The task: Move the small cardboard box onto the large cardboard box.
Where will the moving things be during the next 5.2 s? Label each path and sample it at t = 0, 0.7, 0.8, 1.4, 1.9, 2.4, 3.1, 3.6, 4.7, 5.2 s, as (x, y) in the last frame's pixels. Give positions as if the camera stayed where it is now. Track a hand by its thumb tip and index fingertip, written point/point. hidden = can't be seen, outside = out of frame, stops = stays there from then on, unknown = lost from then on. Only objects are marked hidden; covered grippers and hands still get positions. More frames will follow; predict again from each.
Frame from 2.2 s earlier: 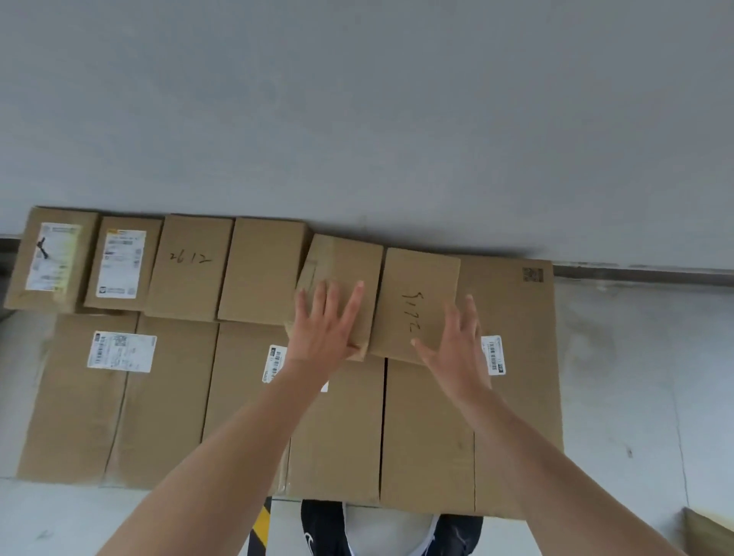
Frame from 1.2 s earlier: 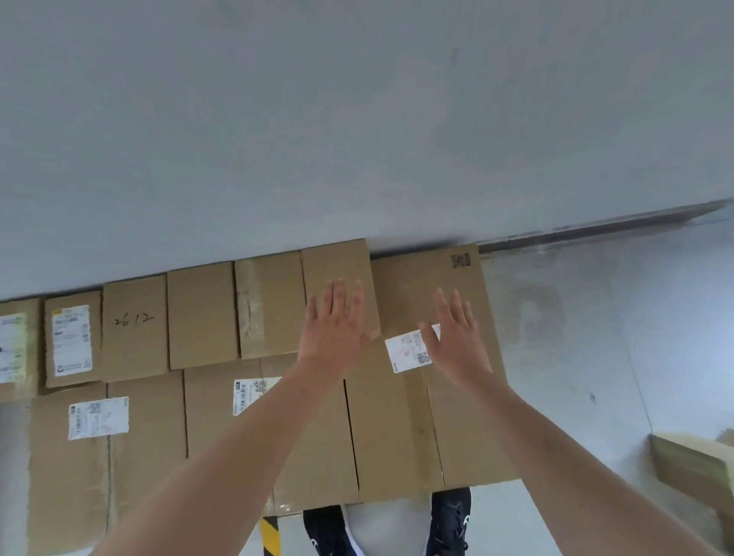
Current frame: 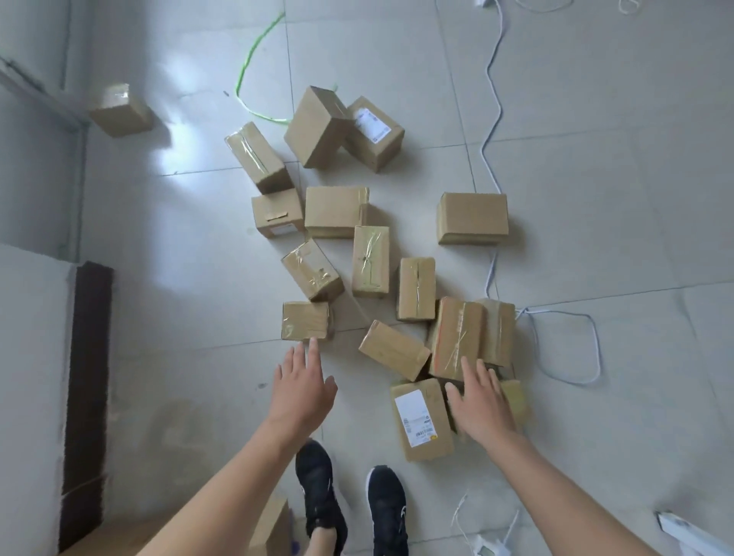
small cardboard box with a torn slit: (336, 211) (336, 211) (336, 211) (332, 209) (247, 183) (28, 364) outside outside outside outside
plain small cardboard box with taped side: (372, 259) (372, 259) (372, 259) (385, 255) (359, 211) (159, 307) outside outside outside outside
left hand: (328, 372)/(308, 334) (329, 227)/(330, 185) (333, 226)/(334, 181) (341, 230)/(345, 188) (281, 193)/(239, 138) (64, 337)/outside outside outside outside outside
right hand: (450, 378)/(468, 354) (359, 254)/(388, 236) (349, 256)/(380, 237) (369, 255)/(401, 227) (362, 190)/(400, 181) (138, 297)/(175, 259) outside outside outside (35, 426)/(30, 401)

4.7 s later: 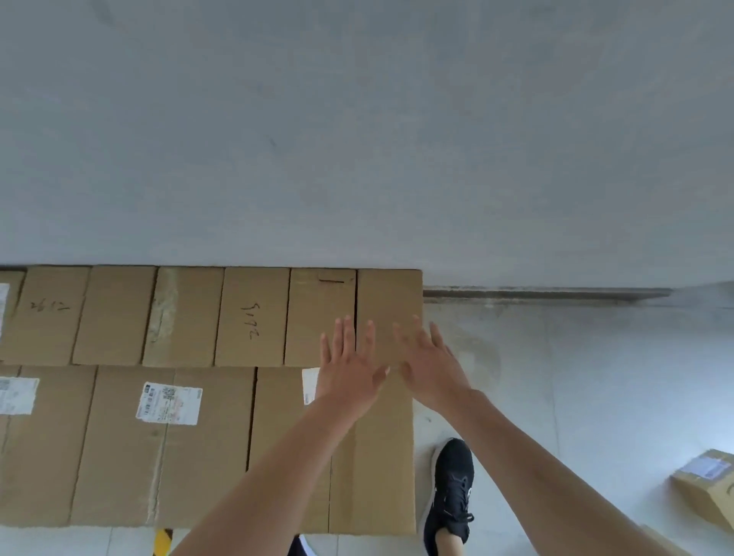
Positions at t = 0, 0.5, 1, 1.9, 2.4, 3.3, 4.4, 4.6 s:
left hand: (387, 361)/(366, 317) (703, 453)/(668, 389) outside outside outside outside outside outside
right hand: (404, 358)/(398, 319) outside outside outside outside outside outside outside

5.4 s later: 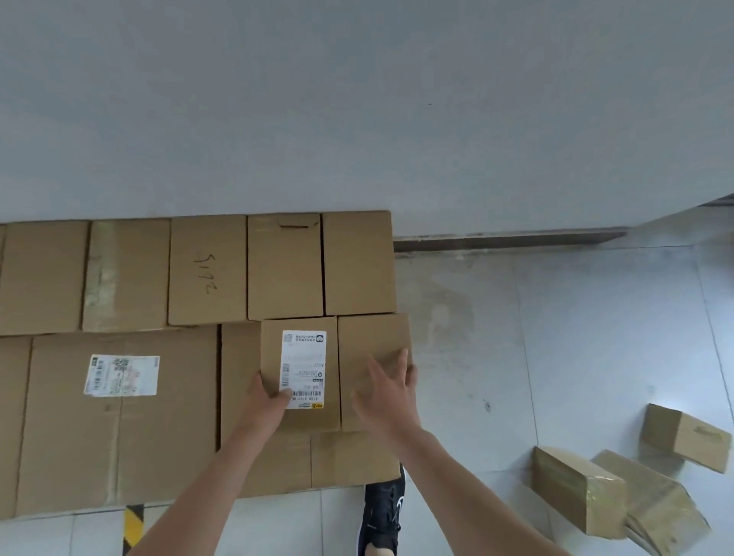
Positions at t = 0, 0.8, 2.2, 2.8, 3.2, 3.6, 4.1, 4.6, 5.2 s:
small cardboard box with yellowish tape: outside outside outside outside outside outside outside outside (76, 395)
cardboard box with orange stripe and Chinese print: hidden outside outside outside outside outside outside outside (162, 405)
left hand: (289, 393)/(274, 376) (390, 379)/(374, 334) outside outside outside outside outside/(266, 529) outside (44, 391)/(63, 382)
right hand: (360, 392)/(368, 351) (445, 417)/(463, 387) outside outside outside outside outside outside/(228, 518) (188, 391)/(222, 371)

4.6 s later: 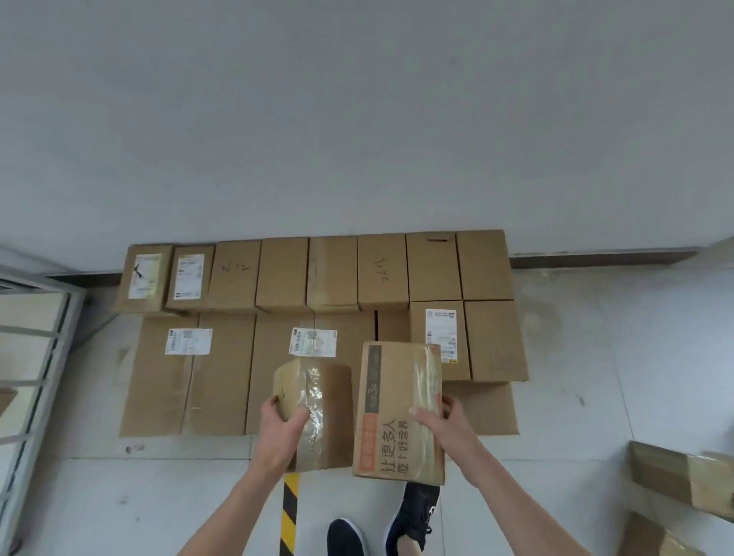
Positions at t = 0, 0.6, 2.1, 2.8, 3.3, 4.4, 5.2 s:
small cardboard box with yellowish tape: (314, 414) (302, 346) (330, 336) stops
cardboard box with orange stripe and Chinese print: (399, 412) (354, 353) (392, 341) (383, 343) stops
narrow plain cardboard box: (656, 538) (656, 538) (656, 538) (656, 538) (656, 538) (656, 538) outside
left hand: (312, 410)/(283, 396) (284, 340)/(287, 338) (404, 330)/(392, 307) (432, 339)/(424, 311) (654, 444)/(655, 408) outside outside
right hand: (408, 411)/(438, 397) (379, 341)/(396, 332) (454, 362)/(485, 345) (458, 369)/(480, 346) (687, 506)/(714, 502) outside outside

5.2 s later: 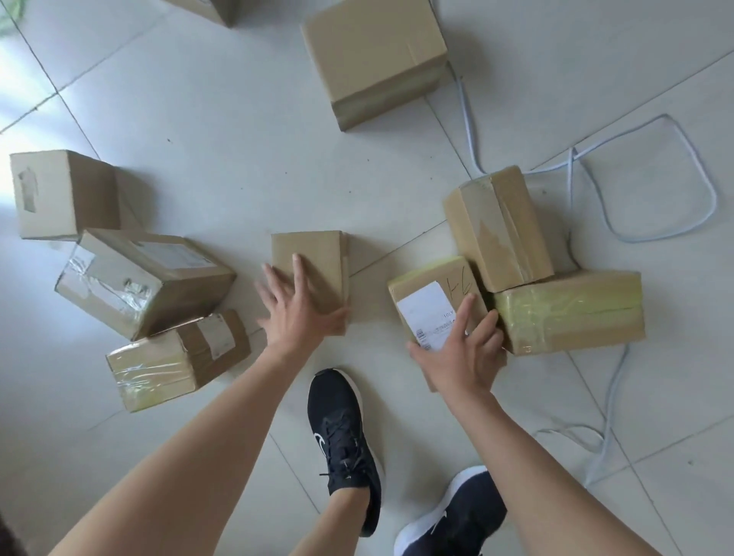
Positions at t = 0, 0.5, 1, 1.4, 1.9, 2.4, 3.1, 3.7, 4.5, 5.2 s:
narrow plain cardboard box: (310, 281) (284, 354) outside outside outside outside outside outside outside outside
yellow-taped cardboard box with white label and handwriting: (439, 315) (437, 345) outside outside outside outside outside outside outside outside
left hand: (352, 310)/(295, 254) (333, 391)/(247, 333) outside outside outside outside outside outside outside outside
right hand: (407, 349)/(474, 300) (392, 385)/(461, 296) outside outside outside outside outside outside outside outside

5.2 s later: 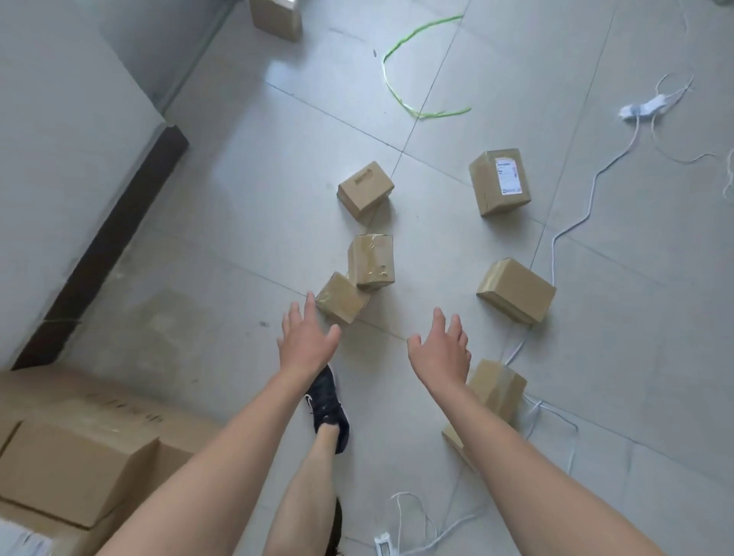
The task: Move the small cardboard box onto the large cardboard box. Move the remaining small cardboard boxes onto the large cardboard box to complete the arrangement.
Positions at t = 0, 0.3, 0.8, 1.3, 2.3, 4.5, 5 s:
tiny taped cardboard box with small label: (342, 298) (342, 298) (340, 305) (231, 361) outside hidden hidden
small cardboard box with shiny tape and torn label: (372, 259) (372, 259) (376, 266) (317, 289) outside hidden hidden
left hand: (333, 326)/(306, 291) (356, 306)/(329, 271) (362, 310)/(334, 281) (268, 366)/(191, 384) outside unknown
right hand: (420, 337)/(440, 310) (380, 288)/(390, 250) (366, 284)/(359, 252) (298, 330)/(319, 279) outside unknown

